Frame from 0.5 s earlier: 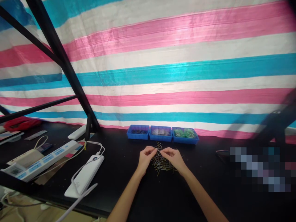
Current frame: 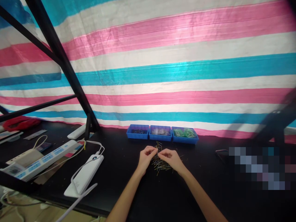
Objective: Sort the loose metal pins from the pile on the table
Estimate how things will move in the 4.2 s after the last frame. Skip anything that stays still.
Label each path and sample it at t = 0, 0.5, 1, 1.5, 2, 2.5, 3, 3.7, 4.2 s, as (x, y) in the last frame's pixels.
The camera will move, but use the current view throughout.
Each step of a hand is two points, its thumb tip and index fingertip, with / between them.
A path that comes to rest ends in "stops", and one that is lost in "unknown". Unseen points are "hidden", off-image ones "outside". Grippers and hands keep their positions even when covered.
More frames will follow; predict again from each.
thin metal pin: (158, 152) (162, 151) (150, 143) hidden hidden hidden hidden hidden hidden
left hand: (158, 150)/(158, 151) (161, 155)/(160, 151) (140, 144)/(143, 142) (143, 145)/(146, 143) (156, 155)/(157, 149) (155, 151)/(156, 149) (157, 153)/(158, 150) (161, 153)/(163, 151) (165, 155)/(165, 156)
right hand: (159, 155)/(158, 156) (162, 149)/(162, 150) (150, 142)/(150, 143) (159, 155)/(159, 144) (162, 159)/(161, 152) (162, 157)/(162, 154) (164, 155)/(164, 150) (164, 153)/(163, 144) (163, 152)/(162, 144)

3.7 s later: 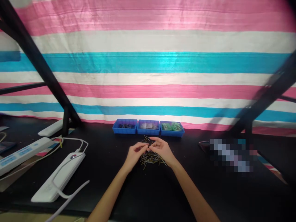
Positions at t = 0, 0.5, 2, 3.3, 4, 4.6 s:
thin metal pin: (148, 147) (149, 148) (149, 146) (147, 145) (144, 146) (139, 143)
left hand: (147, 147)/(149, 145) (151, 149)/(152, 150) (149, 149)/(150, 148) (147, 147)/(145, 146) (143, 143)/(144, 141) (126, 139)/(130, 138)
right hand: (150, 147)/(150, 139) (149, 146)/(149, 138) (149, 145)/(148, 144) (149, 145)/(147, 144) (146, 149)/(146, 150) (141, 143)/(142, 144)

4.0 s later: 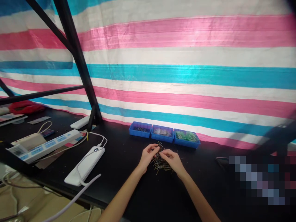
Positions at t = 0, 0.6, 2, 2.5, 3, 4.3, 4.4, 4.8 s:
thin metal pin: (160, 150) (154, 147) hidden hidden hidden hidden hidden hidden
thin metal pin: hidden hidden hidden (161, 158) (162, 153) (161, 150) stops
left hand: (159, 148)/(159, 146) (143, 141)/(146, 141) (148, 143)/(150, 144) (151, 144)/(154, 145) (153, 145)/(155, 146) (164, 154)/(163, 155) (162, 152)/(161, 153) (160, 150)/(159, 150)
right hand: (161, 154)/(160, 155) (157, 147)/(157, 148) (159, 157)/(159, 151) (163, 159)/(162, 152) (163, 153)/(163, 147) (163, 150)/(162, 144) (163, 149)/(161, 145) (159, 155)/(157, 153)

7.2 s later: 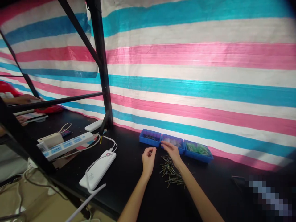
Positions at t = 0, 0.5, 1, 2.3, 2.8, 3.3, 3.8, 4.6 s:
thin metal pin: hidden hidden (173, 165) (174, 161) (171, 165) (172, 159) (164, 153) hidden
left hand: (156, 148)/(156, 150) (163, 151)/(162, 153) (166, 154)/(165, 155) (174, 163)/(174, 163) (172, 162)/(172, 163) (171, 159)/(169, 159) (156, 151)/(158, 149) (164, 160)/(166, 162)
right hand: (163, 144)/(161, 141) (171, 173)/(170, 161) (174, 166)/(172, 162) (176, 160)/(174, 156) (168, 166)/(165, 169) (173, 162)/(171, 159) (165, 154)/(164, 153) (171, 174)/(173, 162)

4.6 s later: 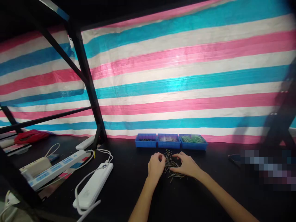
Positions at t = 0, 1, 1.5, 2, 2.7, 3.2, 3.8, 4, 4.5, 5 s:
thin metal pin: hidden (175, 156) (179, 160) (174, 159) (176, 154) (156, 141) hidden hidden hidden hidden
thin metal pin: hidden hidden hidden hidden hidden hidden hidden hidden (173, 163) (173, 154)
left hand: (163, 157)/(165, 158) (172, 157)/(172, 159) (181, 164)/(180, 162) (175, 157)/(174, 157) (176, 157)/(173, 154) (152, 148)/(154, 148) (157, 149)/(160, 150) (159, 150)/(162, 151) (161, 151)/(164, 153) (174, 156)/(173, 155)
right hand: (172, 169)/(173, 157) (177, 156)/(176, 151) (178, 155)/(176, 149) (172, 161)/(171, 161) (177, 153)/(176, 154) (157, 142)/(155, 140) (173, 167)/(171, 158) (174, 164)/(173, 161) (174, 163)/(174, 164) (175, 154)/(172, 153)

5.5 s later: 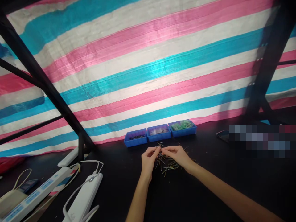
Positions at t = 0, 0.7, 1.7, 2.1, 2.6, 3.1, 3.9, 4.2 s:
thin metal pin: (160, 149) (161, 148) (164, 145) (152, 140) hidden hidden hidden hidden
left hand: (160, 148)/(161, 149) (160, 148)/(160, 147) (151, 146)/(152, 145) (148, 146)/(150, 145) (156, 149)/(158, 150) (157, 149)/(156, 151) (152, 147)/(154, 150) (161, 149)/(161, 150)
right hand: (163, 151)/(160, 151) (163, 151)/(160, 150) (166, 144)/(164, 145) (153, 140)/(151, 141) (165, 153)/(161, 141) (176, 152)/(172, 147) (172, 151)/(166, 148) (173, 147)/(168, 148)

